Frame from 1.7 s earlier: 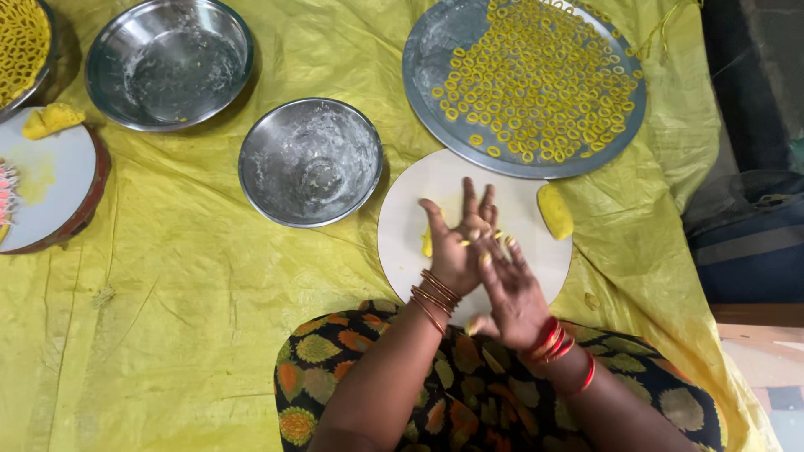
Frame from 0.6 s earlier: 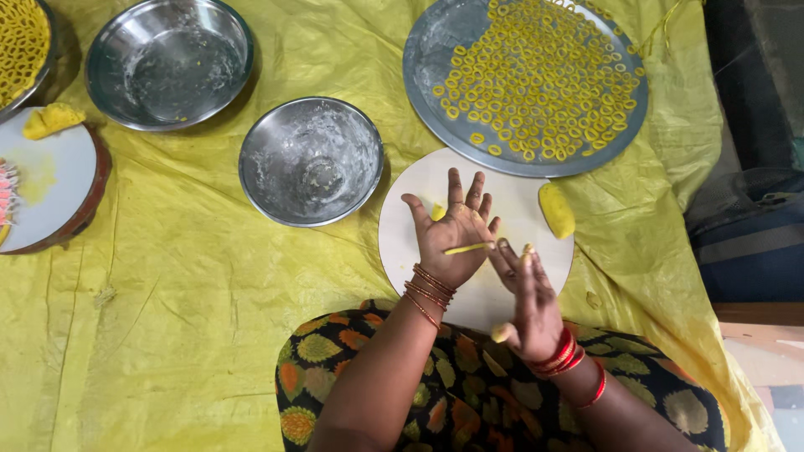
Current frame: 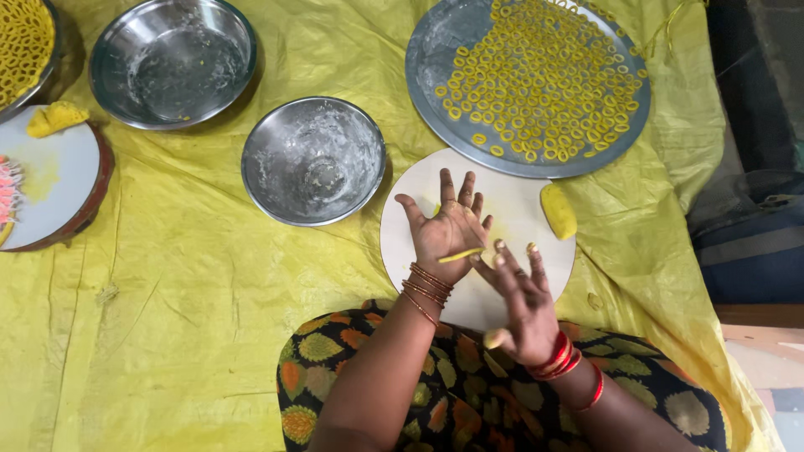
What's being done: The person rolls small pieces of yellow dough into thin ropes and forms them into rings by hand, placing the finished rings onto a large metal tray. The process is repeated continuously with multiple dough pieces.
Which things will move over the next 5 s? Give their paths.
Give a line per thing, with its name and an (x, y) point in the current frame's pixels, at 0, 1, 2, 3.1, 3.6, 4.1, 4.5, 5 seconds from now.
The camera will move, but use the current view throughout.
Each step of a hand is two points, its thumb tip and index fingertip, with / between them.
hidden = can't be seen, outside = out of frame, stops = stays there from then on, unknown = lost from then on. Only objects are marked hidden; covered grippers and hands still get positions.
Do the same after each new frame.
thin yellow dough rope / ring: (461, 255) (462, 254) (464, 254) (477, 270) (511, 251) (521, 233) (529, 236) (530, 242)
left hand: (393, 199)/(452, 166) (396, 201)/(448, 179) (400, 202)/(454, 172) (421, 204)/(479, 181) (507, 234)/(514, 237) (504, 233)/(507, 222) (512, 236)/(517, 219) (512, 236)/(513, 224)
right hand: (488, 337)/(500, 253) (508, 312)/(516, 240) (503, 325)/(503, 252) (504, 273)/(509, 246) (535, 254)/(536, 241) (542, 248)/(542, 235) (558, 238)/(552, 222) (549, 240)/(543, 230)

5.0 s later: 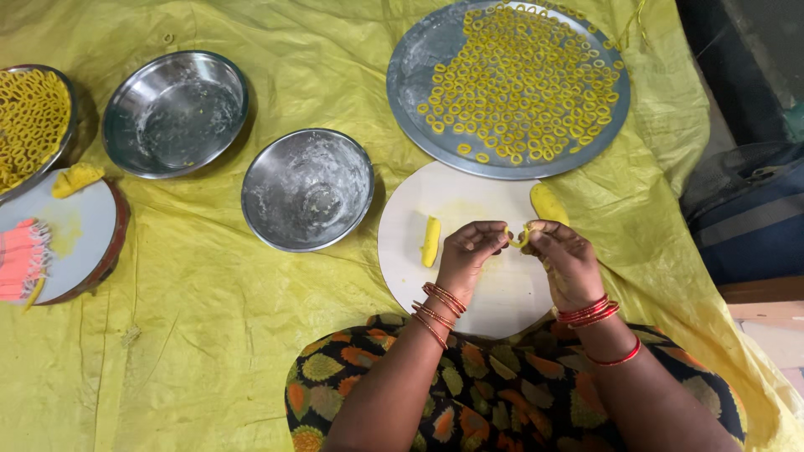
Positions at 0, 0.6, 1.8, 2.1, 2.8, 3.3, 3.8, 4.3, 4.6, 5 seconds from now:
thin yellow dough rope / ring: (520, 241) (515, 243) (509, 251) (508, 247) (506, 254) (504, 257) (505, 251) stops
left hand: (501, 238)/(503, 226) (510, 249)/(510, 240) (501, 243)/(504, 247) (505, 251)/(505, 246) (498, 249)/(500, 248) (500, 247)/(502, 249) (494, 249)/(500, 250) (491, 247)/(499, 247) (493, 243)/(498, 242) (492, 240)/(497, 233)
right hand: (538, 237)/(532, 228) (522, 247)/(518, 236) (520, 250)/(515, 237) (518, 250)/(512, 242) (515, 250)/(511, 242) (513, 252)/(507, 246) (519, 245)/(511, 240) (519, 250)/(511, 229) (517, 250)/(512, 231) (512, 252)/(511, 229)

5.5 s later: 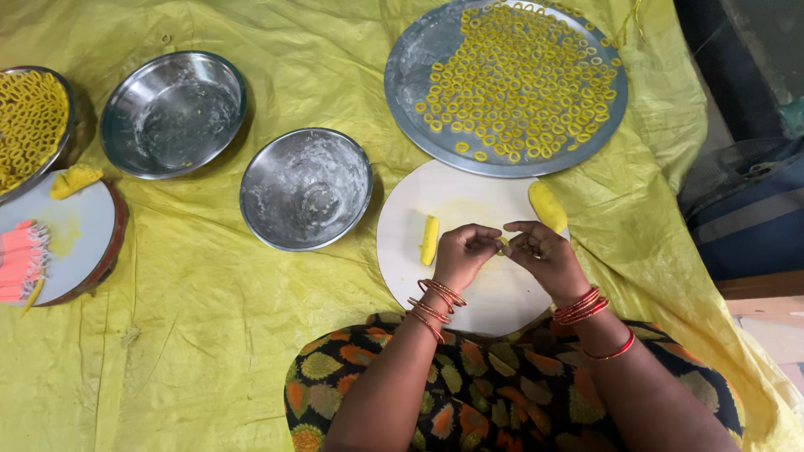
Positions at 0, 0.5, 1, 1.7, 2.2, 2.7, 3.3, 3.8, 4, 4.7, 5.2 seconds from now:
thin yellow dough rope / ring: (502, 245) (503, 246) (502, 246) (503, 248) (502, 250) (501, 250) (500, 249) (497, 247) (514, 229) (530, 166) hidden
left hand: (495, 247)/(498, 236) (497, 247)/(499, 236) (492, 239)/(496, 240) (494, 249)/(497, 245) (496, 244)/(498, 245) (494, 244)/(497, 245) (496, 245)/(497, 245) (496, 239)/(495, 236) (490, 235)/(472, 211) (472, 219)/(450, 196) (469, 216)/(445, 190)
right hand: (509, 252)/(507, 229) (511, 251)/(508, 228) (513, 249)/(507, 231) (510, 251)/(505, 233) (509, 251)/(508, 242) (509, 253)/(504, 236) (506, 252)/(505, 230) (503, 252)/(502, 230) (520, 234)/(519, 214) (538, 176)/(530, 159) (542, 189)/(530, 157)

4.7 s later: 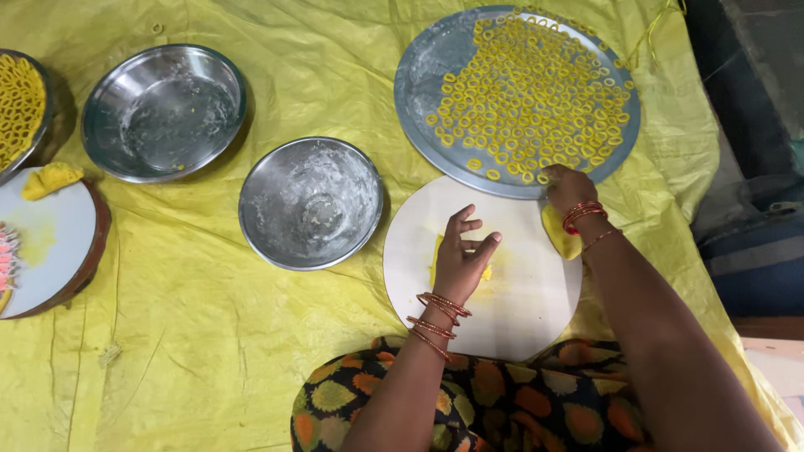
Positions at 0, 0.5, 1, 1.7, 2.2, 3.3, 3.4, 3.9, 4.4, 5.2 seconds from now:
tapered yellow dough log: (485, 271) (485, 271) (485, 271) (489, 273) (480, 266) (492, 284) (492, 284) (492, 300) stops
small yellow dough piece / rope: hidden hidden hidden hidden (526, 266) hidden hidden (530, 252) (635, 242) hidden
left hand: (499, 237)/(473, 209) (497, 233)/(469, 203) (478, 238)/(456, 203) (296, 431)/(286, 407) (276, 435)/(251, 406) (484, 330)/(483, 289) (482, 329)/(482, 286) (488, 331)/(481, 285) (434, 358)/(419, 313) (298, 384)/(295, 396)
right hand: (552, 188)/(544, 171) (555, 202)/(545, 168) (536, 244)/(531, 232) (515, 259)/(510, 248) (535, 264)/(526, 254) (496, 277)/(497, 265) (498, 275)/(499, 264) (534, 251)/(532, 244) (648, 242)/(636, 229) (692, 380)/(671, 385)

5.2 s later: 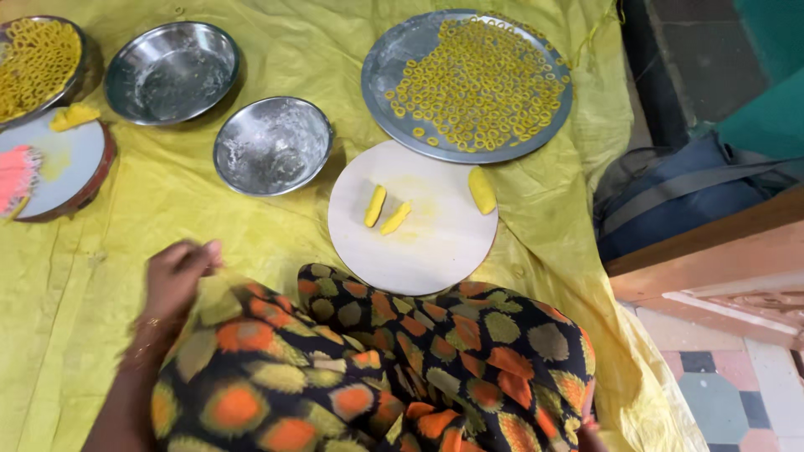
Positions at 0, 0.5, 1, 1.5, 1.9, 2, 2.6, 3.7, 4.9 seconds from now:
left hand: (212, 250)/(211, 265) (280, 387)/(288, 379) (339, 380)/(352, 351) (354, 338)/(359, 324) (371, 285)/(375, 273) (379, 274)/(382, 262) (376, 139)/(432, 143) (373, 167)/(435, 183) (339, 162)/(409, 174)
right hand: (570, 333)/(556, 340) (547, 342)/(546, 350) (535, 355)/(536, 362) (539, 381)/(539, 387) (560, 303)/(563, 291) (544, 276)/(549, 263) (407, 208)/(406, 193) (388, 169)/(421, 123) (370, 193)/(404, 149)

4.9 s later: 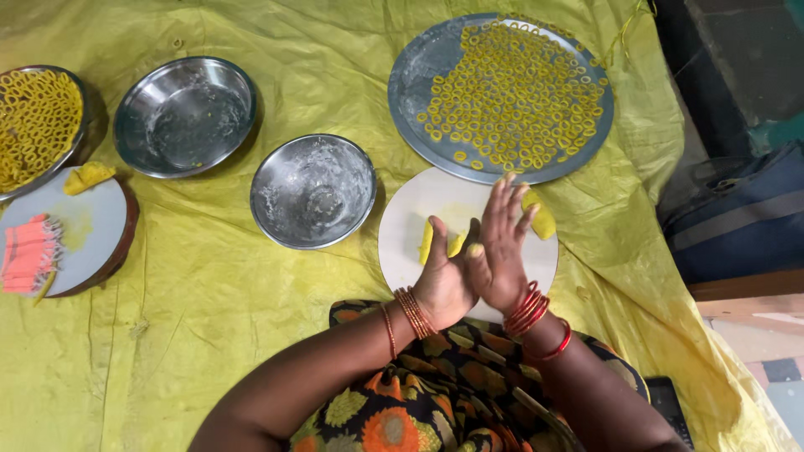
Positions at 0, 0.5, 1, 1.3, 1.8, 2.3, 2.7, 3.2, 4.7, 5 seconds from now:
left hand: (424, 219)/(494, 215) (410, 211)/(498, 220) (419, 214)/(493, 222) (416, 215)/(475, 213) (402, 212)/(455, 204) (395, 208)/(445, 192) (400, 212)/(457, 200) (405, 214)/(462, 204) (385, 209)/(444, 184) (388, 212)/(447, 190)
right hand: (465, 250)/(492, 190) (479, 242)/(492, 190) (481, 256)/(483, 236) (460, 295)/(457, 260) (445, 350)/(452, 266) (446, 357)/(445, 274) (454, 344)/(458, 263) (461, 355)/(457, 277) (442, 375)/(451, 286) (438, 358)/(447, 271)

